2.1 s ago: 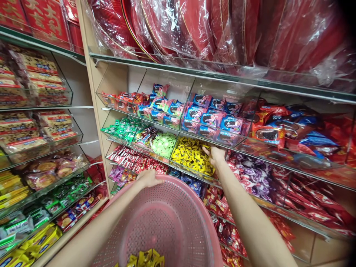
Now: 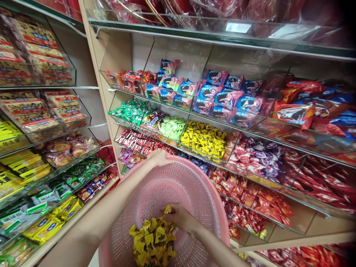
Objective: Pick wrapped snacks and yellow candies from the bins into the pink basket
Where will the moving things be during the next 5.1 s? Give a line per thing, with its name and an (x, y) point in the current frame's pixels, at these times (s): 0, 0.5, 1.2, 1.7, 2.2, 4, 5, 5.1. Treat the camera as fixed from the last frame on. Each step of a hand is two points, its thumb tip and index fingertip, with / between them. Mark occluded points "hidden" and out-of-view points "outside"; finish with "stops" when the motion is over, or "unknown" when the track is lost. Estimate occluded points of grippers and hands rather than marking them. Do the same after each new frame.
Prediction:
pink plastic basket: (164, 215) (164, 216) (165, 218) (165, 218) (164, 218) (163, 213) (172, 201) (172, 201)
handful of yellow candies: (167, 212) (165, 211) (161, 223) hidden hidden hidden hidden hidden
right hand: (160, 216)/(160, 213) (162, 217)/(161, 215) (157, 235)/(154, 229) (161, 212)/(159, 211) (162, 224)/(162, 218) unknown

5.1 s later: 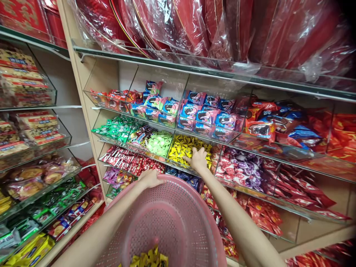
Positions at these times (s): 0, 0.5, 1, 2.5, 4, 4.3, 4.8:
pink plastic basket: (162, 227) (162, 227) (161, 227) (155, 246) (160, 227) (160, 223) (163, 222)
handful of yellow candies: hidden hidden (196, 150) outside hidden hidden hidden
right hand: (183, 155)/(192, 151) (189, 155)/(191, 151) (193, 147)/(194, 145) outside (197, 155)/(198, 150) (189, 159)/(199, 148) (185, 164)/(195, 154)

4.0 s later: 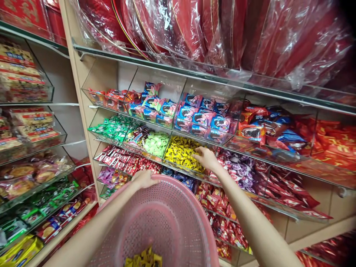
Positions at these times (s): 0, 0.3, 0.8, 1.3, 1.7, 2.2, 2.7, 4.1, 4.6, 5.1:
pink plastic basket: (155, 227) (155, 223) (157, 222) (157, 224) (157, 225) (156, 229) (153, 237) (152, 242) (152, 245) (151, 247)
handful of yellow candies: hidden hidden hidden (196, 152) (199, 151) (180, 170) (158, 228) hidden (144, 236) hidden
right hand: (193, 156)/(194, 151) (185, 160)/(195, 150) (181, 165)/(191, 155) (190, 153)/(194, 151) (193, 145)/(197, 145) (181, 166)/(178, 162) (155, 218)/(151, 219) unknown

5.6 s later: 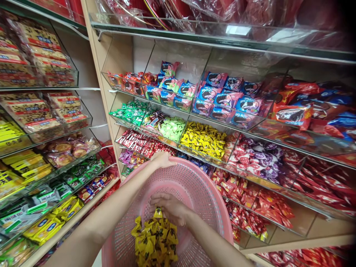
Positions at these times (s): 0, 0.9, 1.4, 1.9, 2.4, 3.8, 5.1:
pink plastic basket: (167, 216) (172, 205) (172, 200) (171, 200) (171, 200) (167, 212) (166, 217)
handful of yellow candies: hidden hidden hidden hidden (209, 140) (151, 227) (155, 207)
right hand: (154, 203)/(153, 199) (138, 229)/(137, 214) (207, 145)/(211, 139) (197, 148)/(207, 141) (206, 144)/(209, 138) (143, 245)/(141, 233) (147, 211)/(148, 205)

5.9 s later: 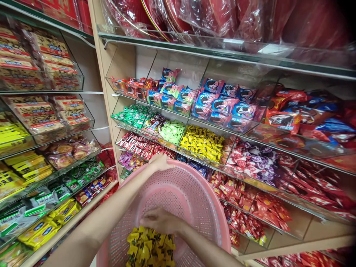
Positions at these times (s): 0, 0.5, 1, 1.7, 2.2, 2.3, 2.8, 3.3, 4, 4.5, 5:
pink plastic basket: (164, 218) (168, 205) (168, 202) (168, 201) (169, 201) (168, 201) (167, 201) (167, 201) (167, 203) (163, 213) (167, 221)
handful of yellow candies: hidden hidden hidden hidden hidden hidden hidden hidden (215, 140) (191, 175) hidden

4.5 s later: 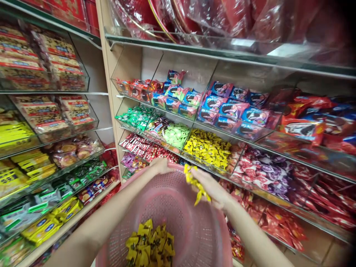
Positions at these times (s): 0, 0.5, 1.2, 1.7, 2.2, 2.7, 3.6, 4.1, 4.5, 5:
pink plastic basket: (164, 220) (167, 229) (168, 229) (168, 229) (167, 229) (167, 231) (165, 230) (163, 229) (163, 227) (164, 219)

